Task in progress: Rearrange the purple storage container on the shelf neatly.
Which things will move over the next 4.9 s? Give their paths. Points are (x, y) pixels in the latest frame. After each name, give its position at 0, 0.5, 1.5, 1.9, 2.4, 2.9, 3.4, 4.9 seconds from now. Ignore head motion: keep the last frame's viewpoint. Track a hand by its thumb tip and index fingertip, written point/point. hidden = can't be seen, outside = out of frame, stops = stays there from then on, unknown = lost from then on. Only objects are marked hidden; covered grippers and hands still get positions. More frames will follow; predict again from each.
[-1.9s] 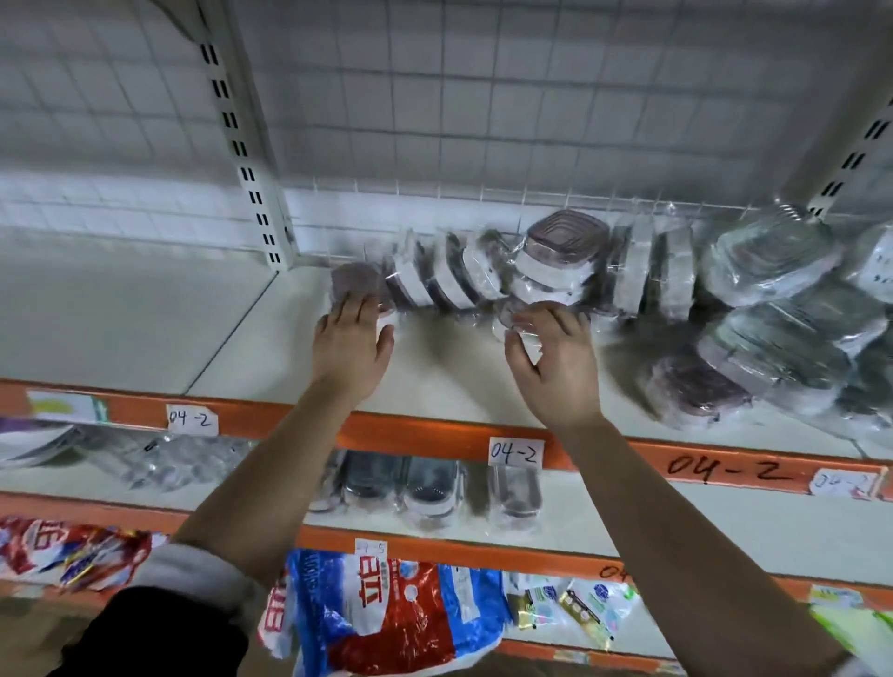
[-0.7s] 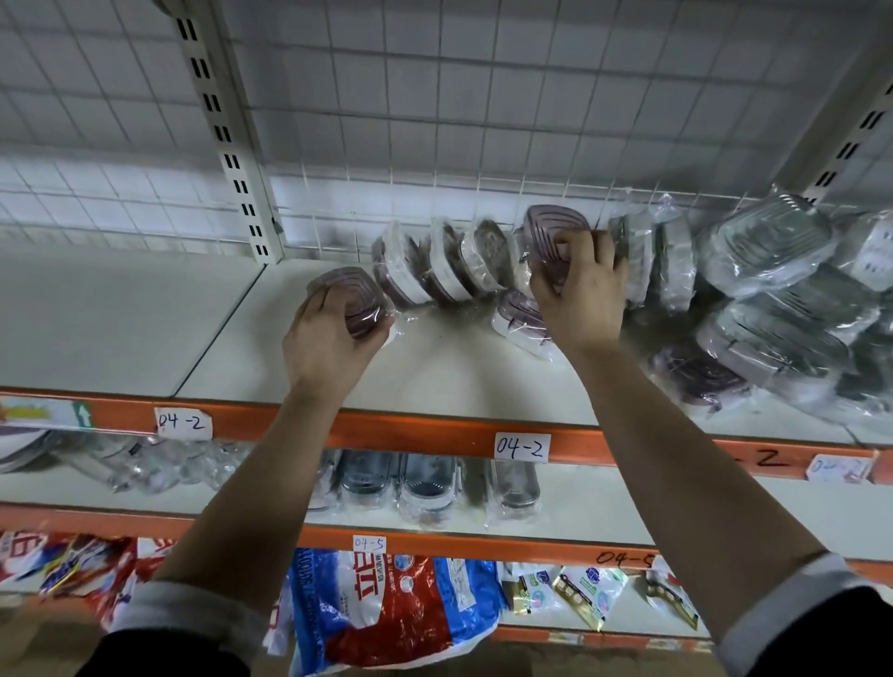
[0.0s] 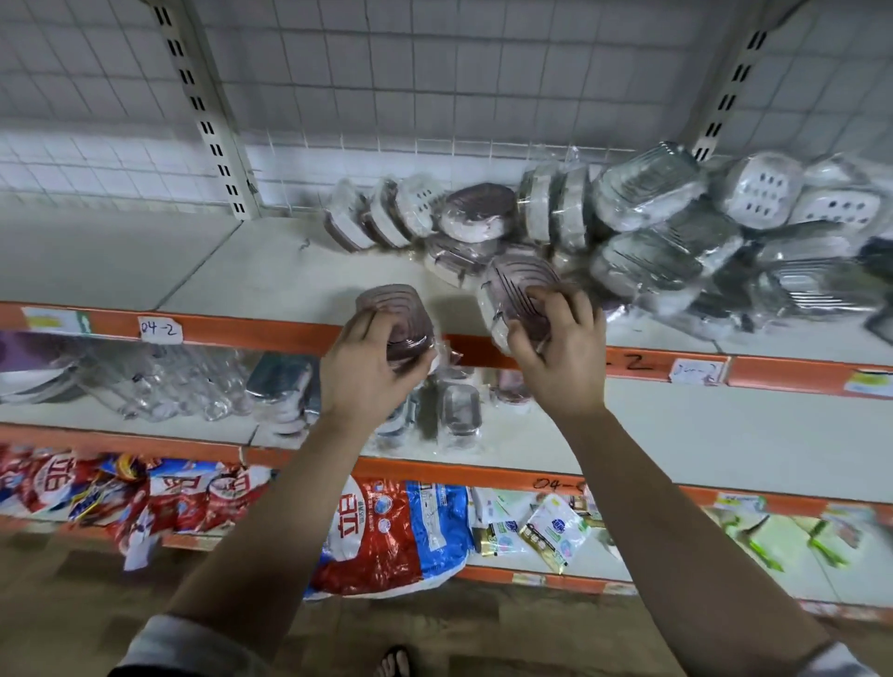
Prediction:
purple-lidded container in plastic wrap: (396, 322) (509, 443) (525, 442) (516, 420) (513, 428) stops
purple-lidded container in plastic wrap: (520, 296) (636, 452) (589, 465) (585, 461) (573, 433) (566, 424) (591, 430) hidden
purple-lidded container in plastic wrap: (349, 219) (349, 219) hidden hidden hidden hidden hidden (324, 223)
left hand: (431, 350)/(394, 331) (549, 482)/(512, 458) (547, 461)/(528, 439) (530, 443)/(521, 419) (518, 475)/(513, 472) (519, 481)/(512, 474) (542, 486)/(526, 495) (341, 248)/(327, 222)
right hand: (517, 322)/(529, 301) (637, 480)/(635, 449) (586, 484)/(596, 469) (580, 479)/(588, 464) (566, 447)/(573, 433) (564, 450)/(567, 428) (605, 474)/(604, 464) (412, 259)/(414, 260)

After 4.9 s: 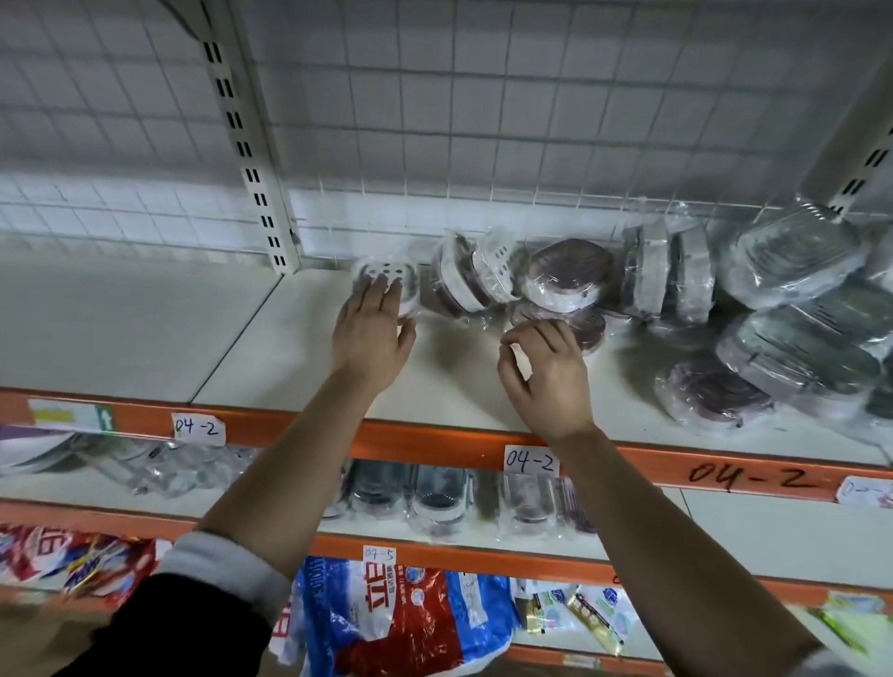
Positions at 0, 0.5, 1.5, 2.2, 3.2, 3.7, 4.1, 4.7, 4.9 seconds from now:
purple-lidded container in plastic wrap: (385, 285) (389, 298) (334, 299) (304, 302) (298, 304) (312, 307) (356, 324) (618, 494) (825, 652)
purple-lidded container in plastic wrap: (458, 275) (458, 275) (458, 275) (454, 264) (408, 281) (400, 299) (436, 316) (677, 437) (813, 537)
left hand: (410, 319)/(392, 286) (414, 332)/(388, 322) (332, 310)/(303, 290) (335, 327)/(320, 307) (332, 322)/(320, 304) (348, 327)/(329, 304) (389, 347)/(371, 314) (575, 451)/(549, 407) (684, 552)/(632, 482)
right hand: (511, 344)/(508, 341) (511, 351)/(510, 348) (506, 354)/(503, 348) (429, 294)/(426, 287) (432, 284)/(413, 267) (390, 340)/(406, 300) (429, 350)/(453, 314) (680, 464)/(678, 420) (816, 574)/(794, 510)

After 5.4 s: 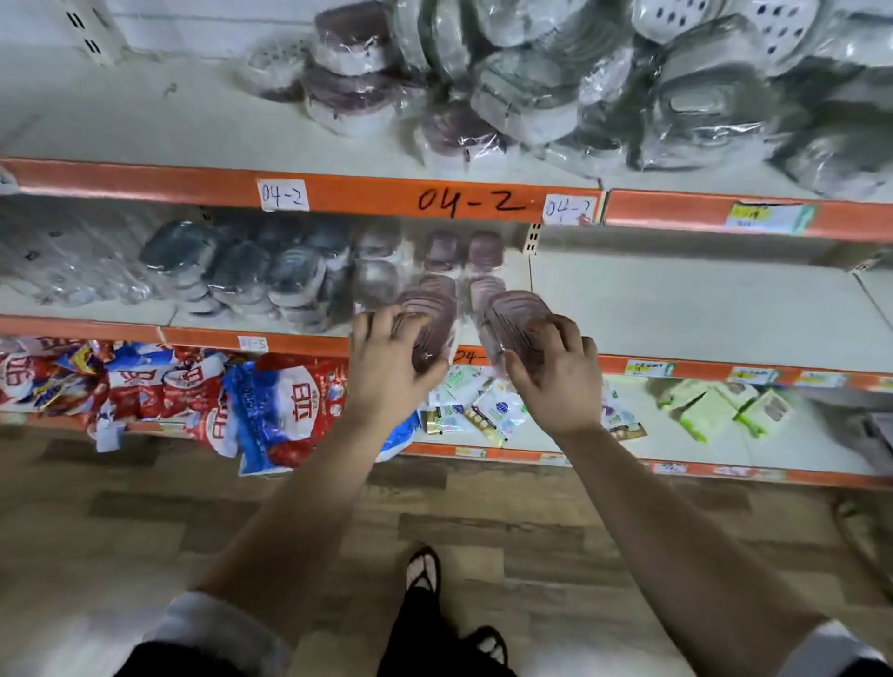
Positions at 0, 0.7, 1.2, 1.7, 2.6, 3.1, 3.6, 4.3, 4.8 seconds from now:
purple-lidded container in plastic wrap: (424, 325) (448, 272) (452, 233) (446, 242) (441, 249) stops
purple-lidded container in plastic wrap: (515, 331) (504, 296) (497, 298) (497, 276) (486, 247) stops
left hand: (445, 350)/(421, 325) (459, 291)/(442, 272) (467, 245)/(448, 234) (453, 269)/(447, 248) (452, 314)/(450, 298) (438, 326)/(436, 324) (327, 190)/(331, 196) (254, 89)/(254, 76) (289, 85)/(278, 67)
right hand: (512, 355)/(532, 336) (497, 308)/(514, 301) (488, 319)/(502, 304) (492, 292)/(505, 286) (483, 300)/(491, 281) (488, 324)/(491, 307) (422, 185)/(426, 173) (314, 76)/(322, 26) (328, 59)/(349, 35)

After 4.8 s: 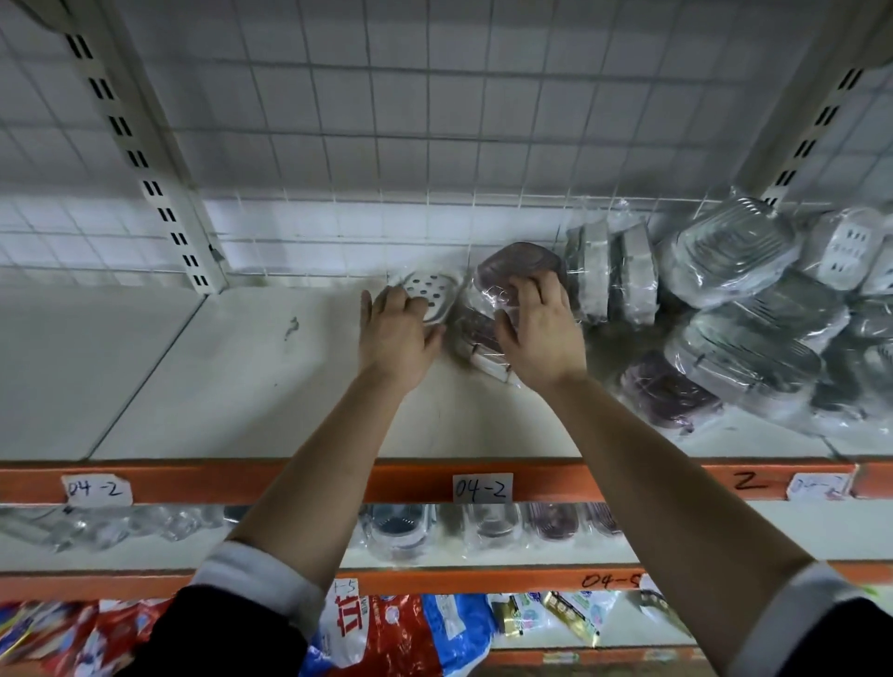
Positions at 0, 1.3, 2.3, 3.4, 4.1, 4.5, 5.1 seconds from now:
purple-lidded container in plastic wrap: (426, 297) (399, 325) (451, 397) (654, 608) (570, 497) (569, 507) (565, 512)
purple-lidded container in plastic wrap: (513, 279) (519, 287) (631, 410) (803, 653) (668, 553) (641, 514) (618, 506)
left hand: (438, 327)/(419, 304) (368, 312)/(360, 297) (492, 420)/(446, 387) (708, 651)/(647, 602) (605, 520)/(569, 489) (595, 553)/(579, 526) (609, 578)/(592, 574)
right hand: (500, 313)/(516, 285) (487, 303)/(513, 283) (612, 440)/(618, 398) (788, 674)/(783, 635) (660, 571)/(670, 553) (633, 532)/(644, 517) (640, 548)/(641, 526)

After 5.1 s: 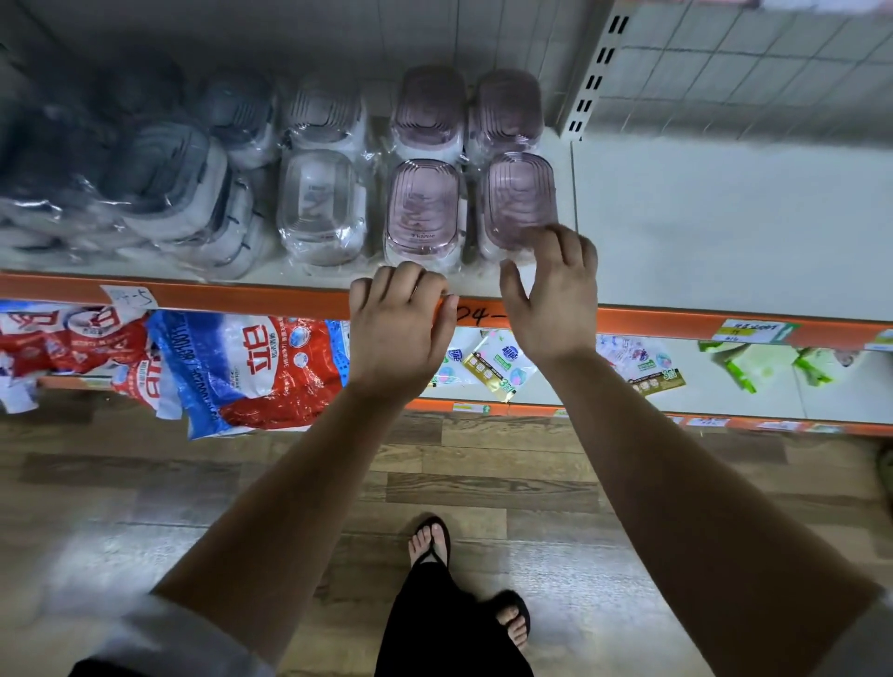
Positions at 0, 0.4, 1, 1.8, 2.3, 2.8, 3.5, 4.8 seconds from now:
purple-lidded container in plastic wrap: outside outside outside outside outside outside outside (255, 196)
left hand: (444, 292)/(431, 291) (495, 328)/(472, 321) unknown
right hand: (512, 262)/(528, 238) (607, 321)/(610, 288) unknown

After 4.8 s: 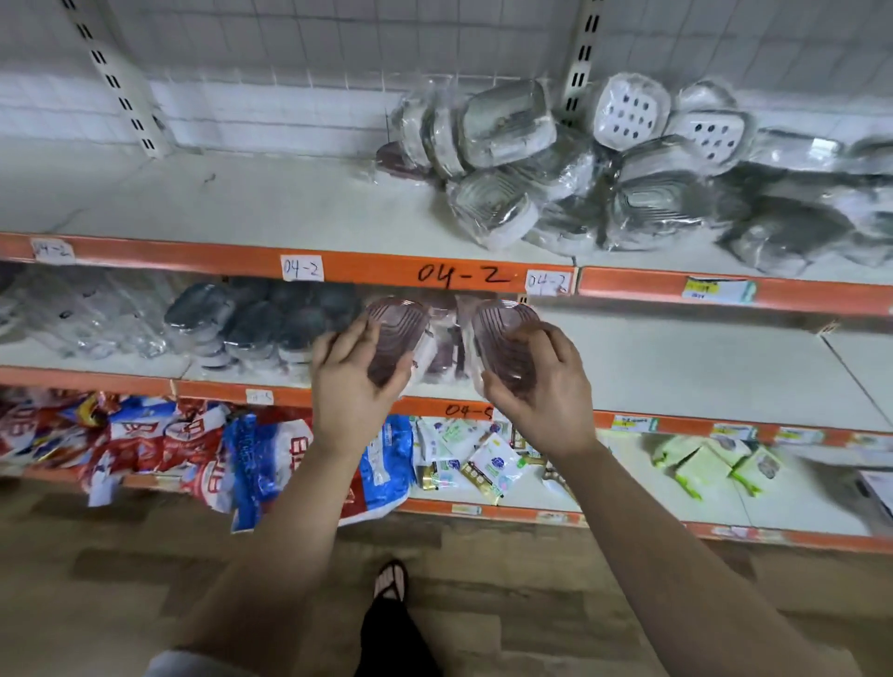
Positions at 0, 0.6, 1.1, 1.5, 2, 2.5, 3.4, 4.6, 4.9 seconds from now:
purple-lidded container in plastic wrap: (398, 339) (435, 368) (439, 348) (437, 304) (441, 299) (439, 300) (439, 300) hidden hidden
purple-lidded container in plastic wrap: (502, 343) (502, 384) (487, 352) (481, 344) (483, 342) (480, 309) (481, 301) hidden hidden
left hand: (408, 354)/(370, 329) (444, 379)/(420, 365) (449, 371)/(437, 349) (445, 322)/(434, 304) (443, 322)/(440, 304) (445, 365)/(443, 355) (451, 370)/(446, 358) (425, 201)/(423, 192) (430, 191)/(433, 182)
right hand: (488, 374)/(509, 343) (491, 411)/(509, 390) (479, 374)/(495, 358) (475, 367)/(488, 349) (480, 366)/(493, 349) (478, 322)/(496, 315) (487, 372)/(496, 358) (503, 174)/(506, 150) (490, 129)/(495, 109)

